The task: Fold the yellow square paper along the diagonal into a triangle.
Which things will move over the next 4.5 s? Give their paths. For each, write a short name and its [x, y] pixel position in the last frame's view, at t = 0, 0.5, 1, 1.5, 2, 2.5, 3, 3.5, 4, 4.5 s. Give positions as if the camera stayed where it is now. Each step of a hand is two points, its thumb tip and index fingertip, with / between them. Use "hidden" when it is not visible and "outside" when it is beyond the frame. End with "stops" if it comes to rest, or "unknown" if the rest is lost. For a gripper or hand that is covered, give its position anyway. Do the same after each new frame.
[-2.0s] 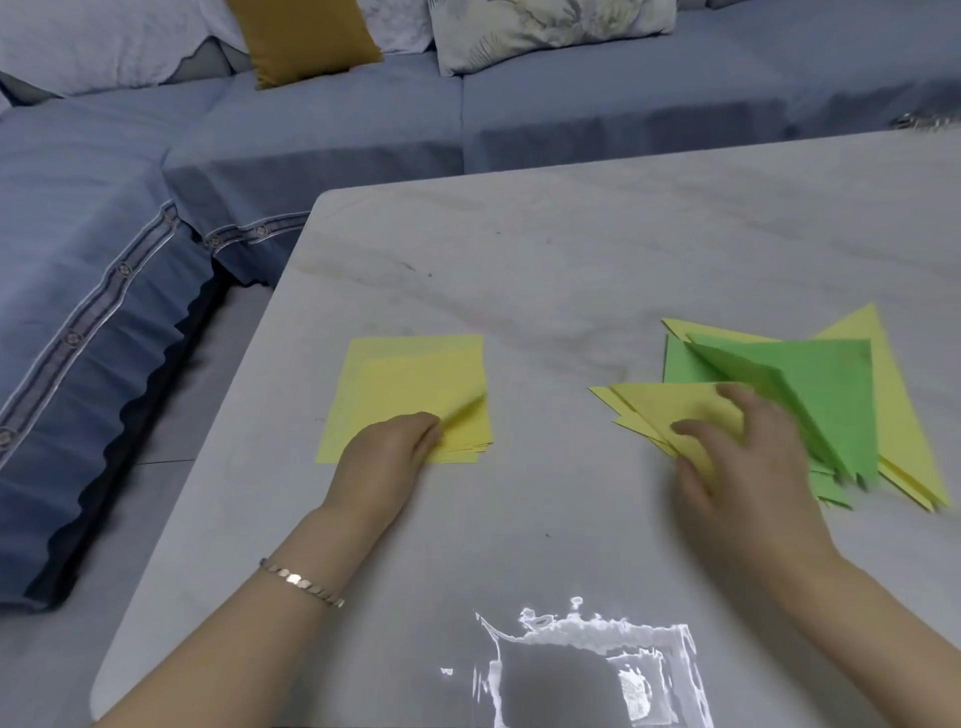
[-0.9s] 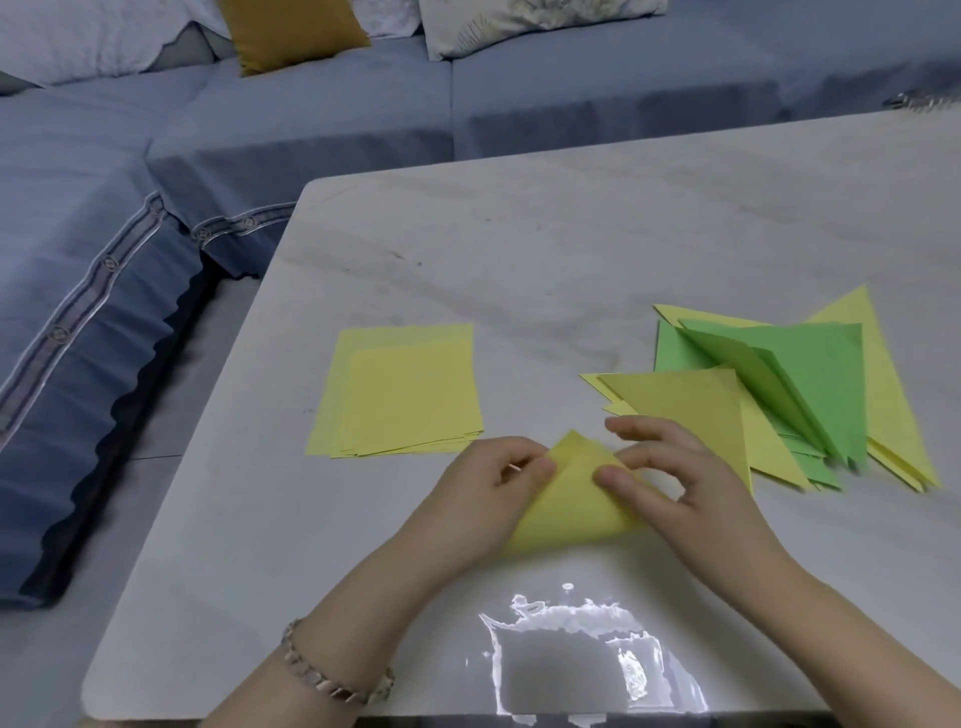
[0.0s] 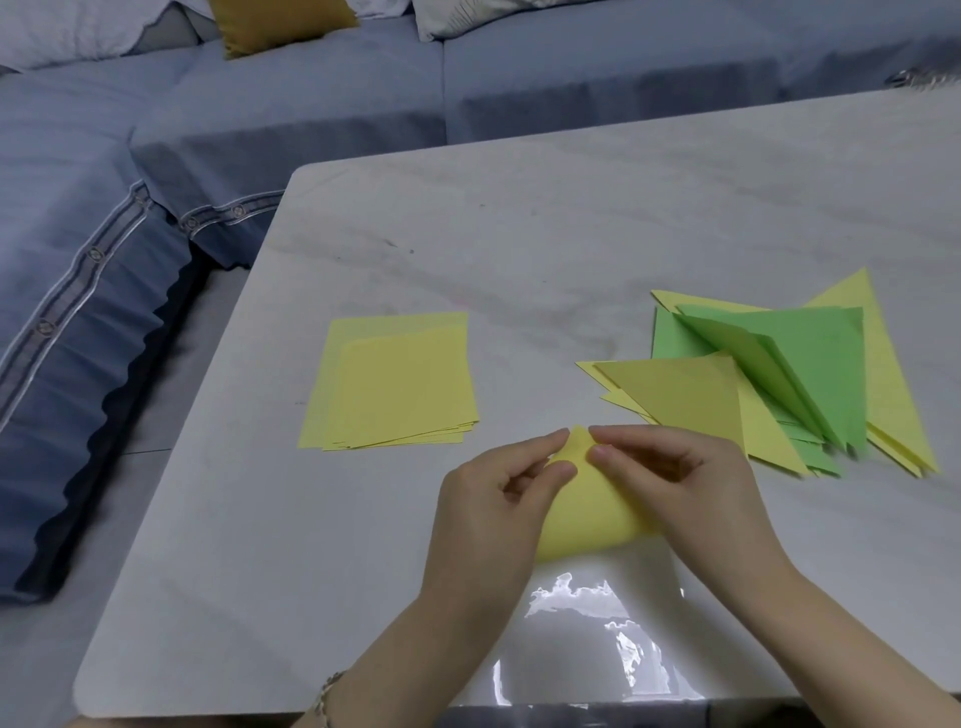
yellow paper sheet: [586, 507] [587, 511] [574, 504] [568, 495] [556, 505] [580, 507] [591, 495] [584, 500] [568, 493] [703, 387]
left hand: [577, 459]/[585, 427] [565, 457]/[587, 429] [551, 452]/[557, 430] [570, 546]/[585, 520] [479, 573]/[486, 543] [557, 481]/[550, 440] [559, 481]/[549, 446] [560, 498]/[545, 435] [509, 450]/[493, 381] [443, 412]/[423, 365]
right hand: [583, 451]/[585, 437] [577, 446]/[578, 439] [562, 436]/[553, 445] [566, 436]/[559, 441] [570, 440]/[563, 446] [570, 443]/[567, 446] [599, 567]/[599, 535] [635, 509]/[656, 454] [592, 507]/[618, 501] [732, 423]/[748, 373]

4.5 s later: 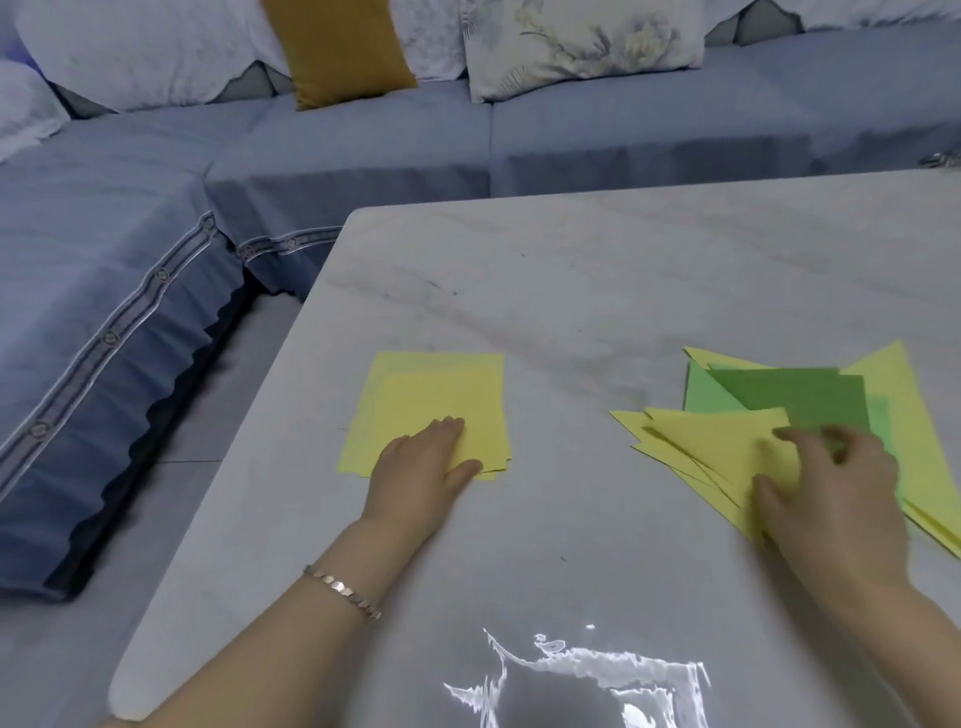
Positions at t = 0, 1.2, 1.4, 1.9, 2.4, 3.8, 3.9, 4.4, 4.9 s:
yellow paper sheet: [736, 447] [736, 475] stops
yellow paper sheet: [438, 408] [511, 458] [555, 512] [575, 529] [563, 537] [612, 563] [613, 564] [616, 568] [594, 547]
left hand: [478, 450]/[461, 403] [508, 492]/[503, 429] [560, 492]/[525, 395] [545, 486]/[554, 483] [531, 504]/[545, 493] [600, 523]/[613, 501] [599, 524]/[612, 497] [595, 525]/[615, 501] [562, 501]/[570, 479]
right hand: [765, 486]/[781, 437] [561, 490]/[536, 482] [611, 508]/[581, 507] [623, 587]/[605, 568] [620, 580]/[577, 567] [619, 508]/[614, 492] [618, 509]/[616, 490] [613, 510]/[614, 499] [580, 487]/[575, 494]

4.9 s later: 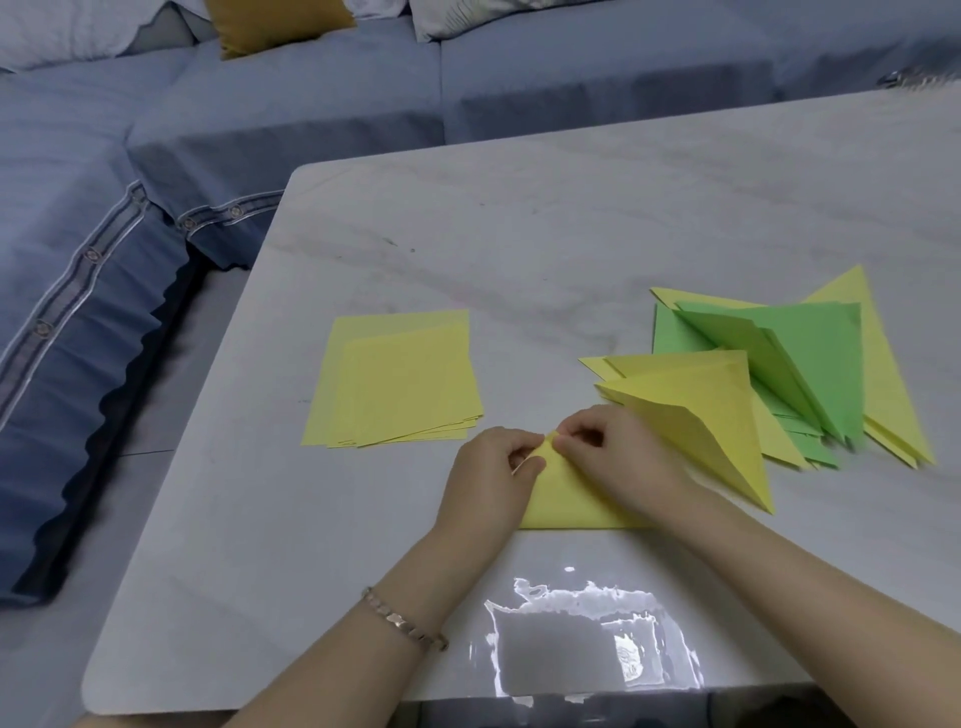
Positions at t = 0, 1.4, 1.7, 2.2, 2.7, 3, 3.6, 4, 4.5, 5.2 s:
yellow paper sheet: [571, 492] [551, 498] [572, 500] [573, 482] [581, 499] [584, 494] [704, 372] [755, 328] [748, 316] [762, 336]
yellow paper sheet: [408, 383] [408, 383] [408, 383] [408, 383] [408, 383] [408, 383] [408, 383] [410, 367] [475, 427] [512, 431]
left hand: [536, 451]/[542, 429] [499, 496]/[498, 489] [536, 493]/[551, 441] [542, 482]/[539, 446] [543, 483]/[539, 447] [545, 483]/[540, 447] [486, 454]/[467, 388] [447, 407]/[405, 355] [479, 472]/[455, 444] [452, 494]/[505, 446]
right hand: [553, 436]/[549, 443] [559, 439]/[554, 440] [564, 439]/[555, 437] [564, 547]/[559, 519] [684, 542]/[675, 526] [640, 519]/[642, 492] [704, 385]/[725, 417] [753, 376]/[826, 309] [697, 357]/[708, 303] [577, 428]/[583, 377]

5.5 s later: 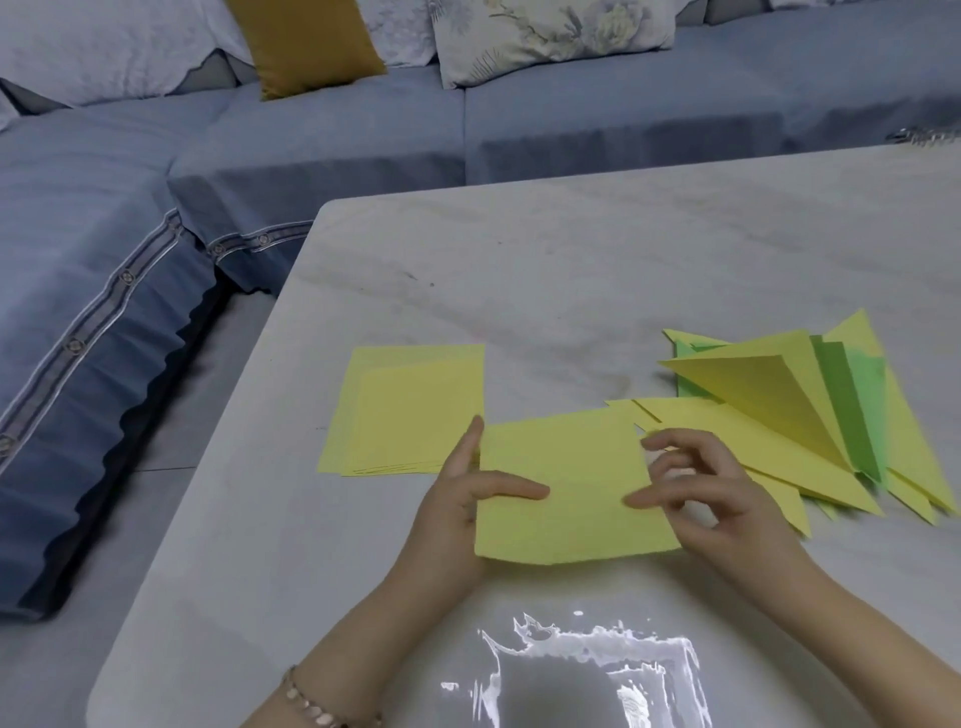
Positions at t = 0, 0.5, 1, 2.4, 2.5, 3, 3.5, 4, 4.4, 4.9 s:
yellow paper sheet: [571, 489] [587, 517] [615, 556] [602, 532] [598, 524] [582, 517] [571, 529] [575, 529] [591, 533] [595, 525]
left hand: [524, 512]/[557, 485] [557, 497]/[568, 462] [603, 506]/[600, 478] [574, 477]/[587, 456] [566, 475]/[573, 448] [587, 578]/[593, 542] [506, 599]/[499, 557] [501, 490]/[484, 425] [566, 526]/[565, 491] [566, 530]/[562, 492]
right hand: [650, 502]/[616, 495] [646, 540]/[635, 553] [618, 515]/[630, 523] [583, 466]/[581, 474] [581, 462]/[575, 469] [582, 466]/[575, 471] [585, 469]/[575, 472] [584, 470]/[572, 472] [581, 471]/[573, 472] [623, 609]/[618, 573]

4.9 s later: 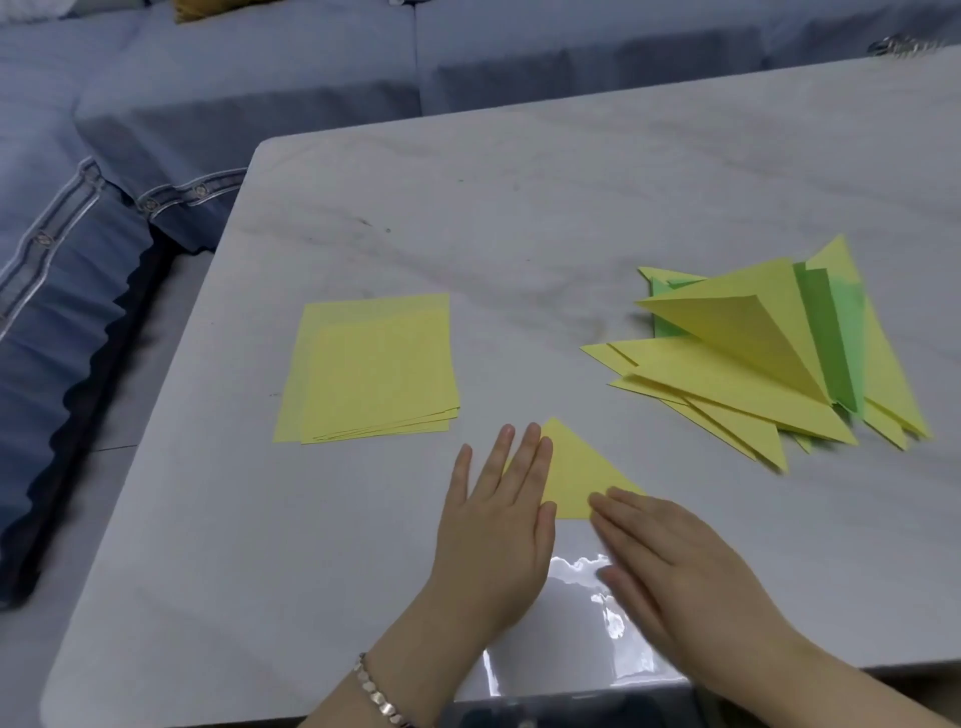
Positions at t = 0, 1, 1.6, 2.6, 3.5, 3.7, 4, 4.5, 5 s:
yellow paper sheet: [571, 477] [558, 475] [606, 429] [718, 387] stops
yellow paper sheet: [381, 374] [381, 374] [381, 374] [532, 401] [564, 475] [571, 504] [571, 526] [582, 540] [599, 539]
left hand: [540, 483]/[536, 444] [542, 500]/[513, 428] [531, 471]/[510, 416] [531, 450]/[510, 453] [539, 467]/[571, 441] [559, 480]/[583, 477] [562, 496]/[573, 490] [575, 479]/[579, 459] [574, 475]/[598, 453]
right hand: [601, 557]/[596, 521] [564, 461]/[584, 442] [603, 443]/[615, 390] [550, 464]/[540, 399] [605, 481]/[596, 483] [587, 462]/[587, 459] [577, 484]/[584, 476] [580, 480]/[594, 447] [588, 475]/[584, 461]

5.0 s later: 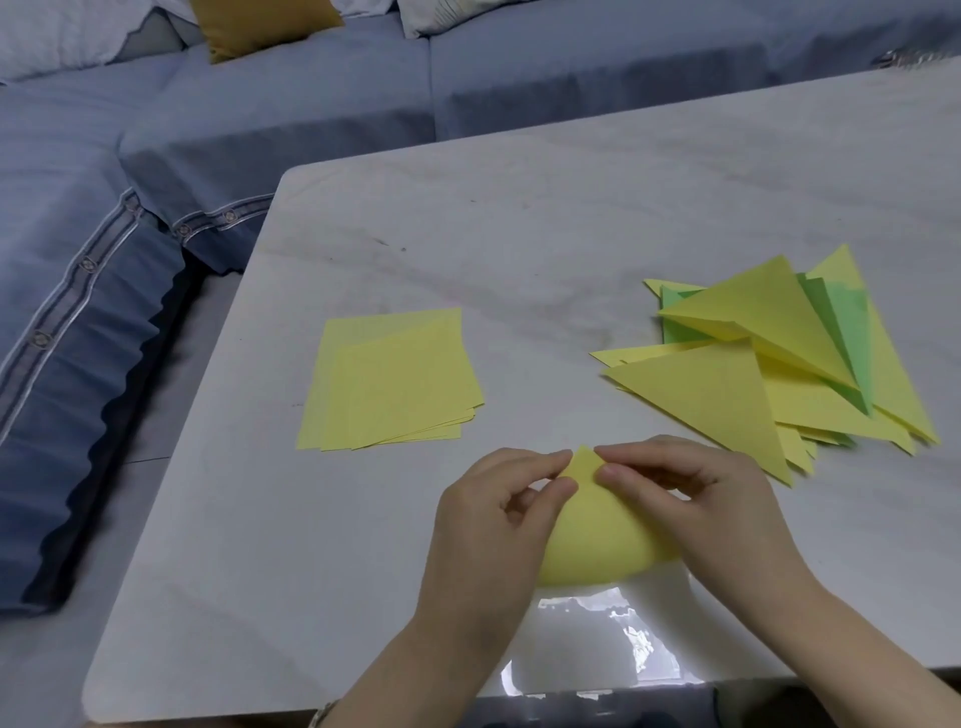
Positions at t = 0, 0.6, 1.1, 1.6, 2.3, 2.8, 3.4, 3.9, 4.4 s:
yellow paper sheet: [598, 533] [598, 535] [605, 531] [573, 492] [547, 484] [548, 490] [573, 497] [573, 481] [578, 490]
left hand: [576, 475]/[596, 453] [583, 483]/[600, 465] [581, 471]/[597, 455] [543, 469]/[545, 453] [568, 556]/[573, 524] [513, 548]/[502, 523] [557, 494]/[557, 456] [576, 534]/[549, 468] [580, 551]/[556, 469]
right hand: [590, 475]/[584, 461] [580, 474]/[579, 445] [570, 459]/[575, 449] [554, 429]/[547, 438] [554, 425]/[550, 436] [557, 426]/[553, 439] [556, 432]/[554, 439] [593, 546]/[578, 518] [678, 540]/[672, 542]

